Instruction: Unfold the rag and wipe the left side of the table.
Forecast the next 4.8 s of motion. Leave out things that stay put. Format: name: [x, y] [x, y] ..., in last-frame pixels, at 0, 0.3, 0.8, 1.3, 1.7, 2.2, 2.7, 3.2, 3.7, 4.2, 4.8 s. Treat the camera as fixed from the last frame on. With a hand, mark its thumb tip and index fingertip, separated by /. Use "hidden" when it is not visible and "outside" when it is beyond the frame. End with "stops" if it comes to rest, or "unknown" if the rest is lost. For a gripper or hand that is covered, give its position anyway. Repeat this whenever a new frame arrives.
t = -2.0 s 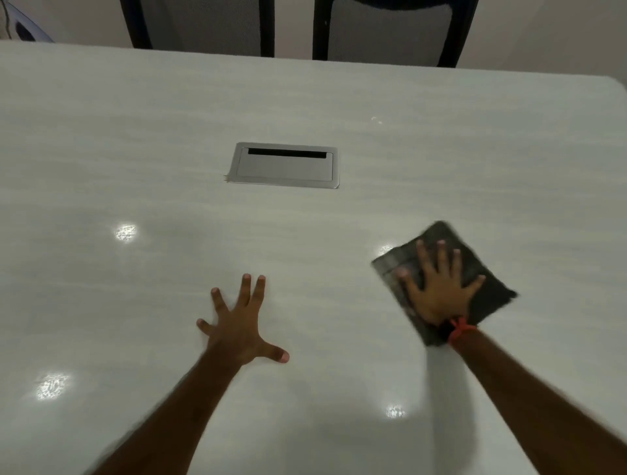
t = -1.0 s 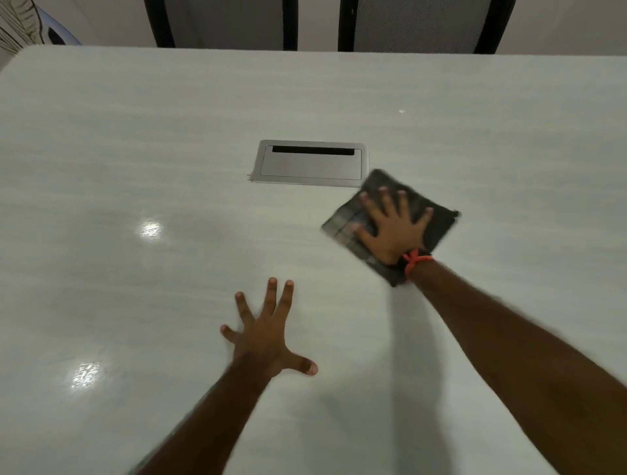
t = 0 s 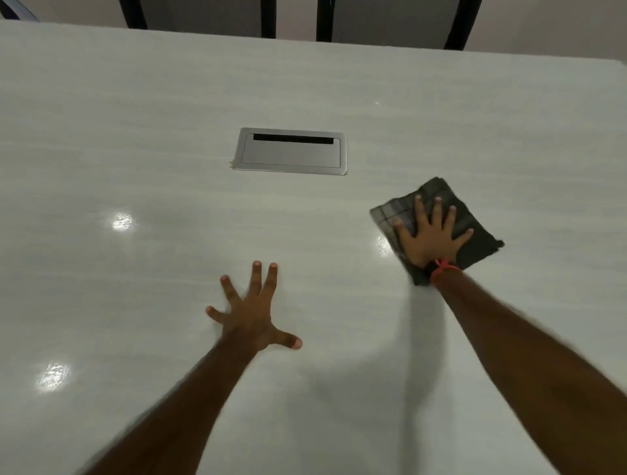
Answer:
dark grey plaid rag: [435, 230] [382, 385] [399, 426] [467, 442] [514, 374] [528, 314] [571, 253] [539, 225] [530, 212] [556, 221] [544, 249]
left hand: [305, 345]/[272, 264] [307, 349]/[273, 266] [307, 351]/[275, 267] [375, 425]/[324, 348] [417, 458]/[365, 387] [440, 392]/[409, 346] [468, 336]/[434, 296] [474, 329]/[415, 263] [472, 326]/[420, 256] stops
right hand: [397, 221]/[418, 200] [339, 404]/[349, 349] [356, 449]/[364, 389] outside/[420, 413] [468, 390]/[474, 338] [490, 321]/[494, 282] [530, 254]/[541, 224] [503, 216]/[515, 194] [493, 203]/[508, 184] [518, 208]/[538, 192] [511, 259]/[509, 225]

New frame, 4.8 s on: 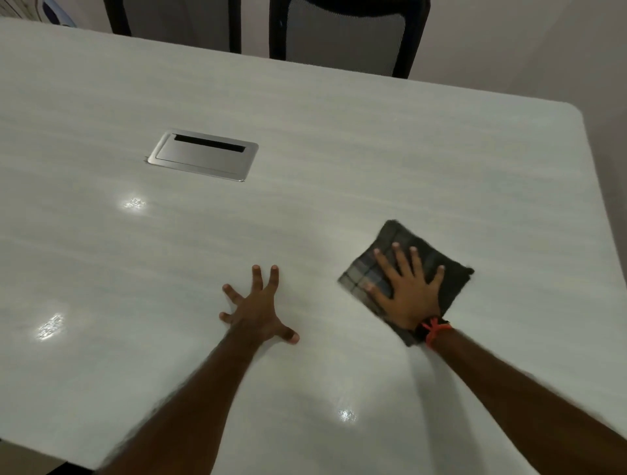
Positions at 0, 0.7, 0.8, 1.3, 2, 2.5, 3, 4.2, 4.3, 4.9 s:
dark grey plaid rag: [405, 280] [409, 345] [413, 373] [463, 452] [514, 416] [514, 377] [512, 329] [586, 293] [533, 277] [584, 291]
left hand: [301, 341]/[276, 267] [301, 354]/[278, 294] [300, 377]/[282, 308] [287, 457]/[284, 358] outside/[348, 393] [418, 446]/[393, 345] [415, 384]/[385, 297] [418, 384]/[390, 292] stops
right hand: [370, 284]/[380, 252] [366, 342]/[385, 309] [375, 376]/[388, 334] [415, 434]/[446, 396] [464, 396]/[489, 367] [468, 370]/[486, 334] [468, 322]/[484, 291] [549, 267]/[575, 261] [495, 263]/[515, 250] [539, 270]/[566, 261]

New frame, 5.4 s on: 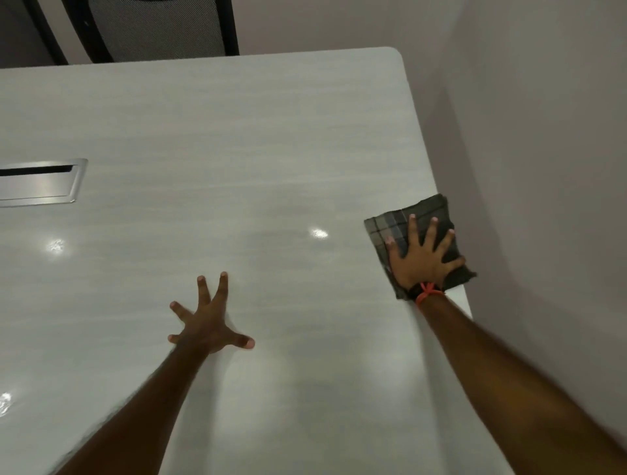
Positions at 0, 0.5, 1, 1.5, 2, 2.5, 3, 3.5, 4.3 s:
dark grey plaid rag: [417, 247] [432, 278] [418, 335] [413, 401] [435, 431] [458, 421] [461, 408] [343, 433] [384, 436]
left hand: [259, 349]/[228, 274] [265, 403]/[245, 315] [266, 421]/[245, 332] outside/[241, 374] outside/[239, 394] outside/[251, 393] outside/[265, 381] [272, 452]/[249, 390] [338, 431]/[319, 417]
right hand: [391, 239]/[416, 219] [399, 272]/[424, 248] [375, 330]/[402, 299] [371, 398]/[397, 355] [389, 422]/[421, 381] [412, 411]/[443, 374] [431, 400]/[458, 365] [302, 472]/[308, 412] [422, 438]/[445, 415]

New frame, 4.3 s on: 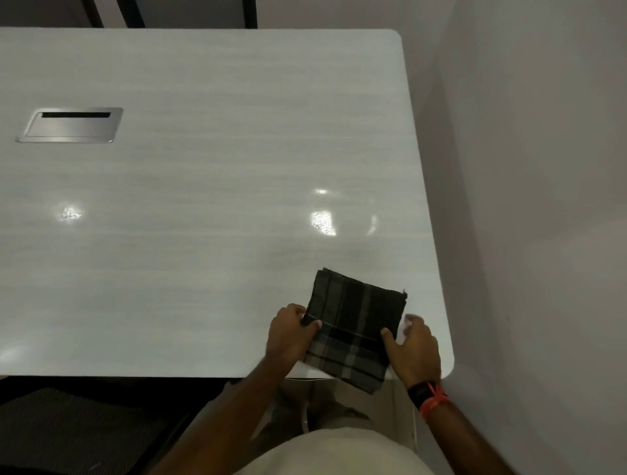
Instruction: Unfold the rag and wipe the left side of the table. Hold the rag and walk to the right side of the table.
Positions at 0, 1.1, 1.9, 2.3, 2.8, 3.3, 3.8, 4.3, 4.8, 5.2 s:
dark grey plaid rag: [354, 328] [269, 291] outside outside outside outside outside outside outside outside
left hand: [318, 320]/[305, 312] [225, 296]/[223, 290] outside outside outside outside outside outside outside outside
right hand: [383, 330]/[404, 319] [302, 284]/[300, 260] outside outside outside outside outside outside outside outside

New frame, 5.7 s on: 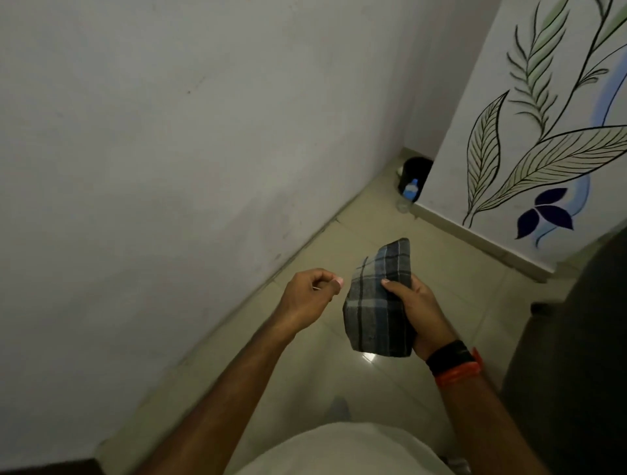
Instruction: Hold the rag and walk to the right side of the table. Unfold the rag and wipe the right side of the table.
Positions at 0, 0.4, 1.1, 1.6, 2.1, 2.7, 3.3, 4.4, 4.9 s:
dark grey plaid rag: [379, 300] [403, 191] [531, 138] outside outside outside outside outside outside
left hand: [341, 278]/[341, 285] [380, 169]/[380, 176] [522, 115]/[520, 121] outside outside outside outside outside outside
right hand: [382, 280]/[377, 268] [407, 175]/[406, 170] [547, 125]/[549, 126] outside outside outside outside outside outside

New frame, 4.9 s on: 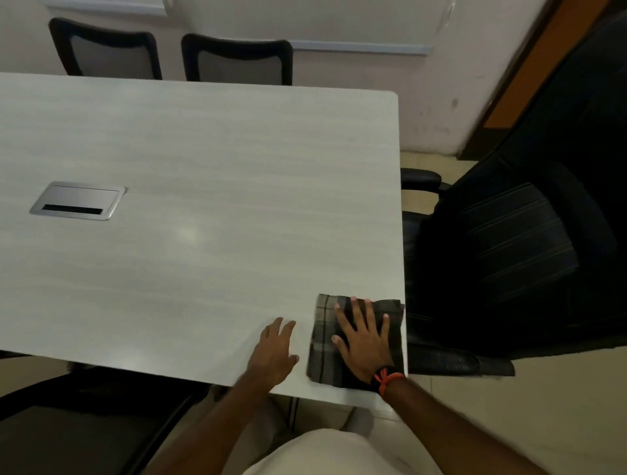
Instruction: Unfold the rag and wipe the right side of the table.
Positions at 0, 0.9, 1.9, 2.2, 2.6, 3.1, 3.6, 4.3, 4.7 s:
dark grey plaid rag: [356, 343] [365, 332] [364, 321] [365, 308] [359, 294] [335, 289] [324, 267] [346, 247] [285, 276]
left hand: [299, 352]/[291, 317] [284, 374]/[283, 312] [285, 328]/[272, 266] [285, 328]/[271, 266] [285, 326]/[272, 264] [264, 307]/[263, 261] [234, 315]/[236, 260] stops
right hand: [336, 336]/[341, 309] [337, 324]/[354, 298] [339, 311]/[358, 288] [340, 303]/[356, 277] [334, 292]/[349, 266] [308, 289]/[320, 259] [297, 266]/[311, 241] [319, 242]/[338, 225] [255, 276]/[271, 251]

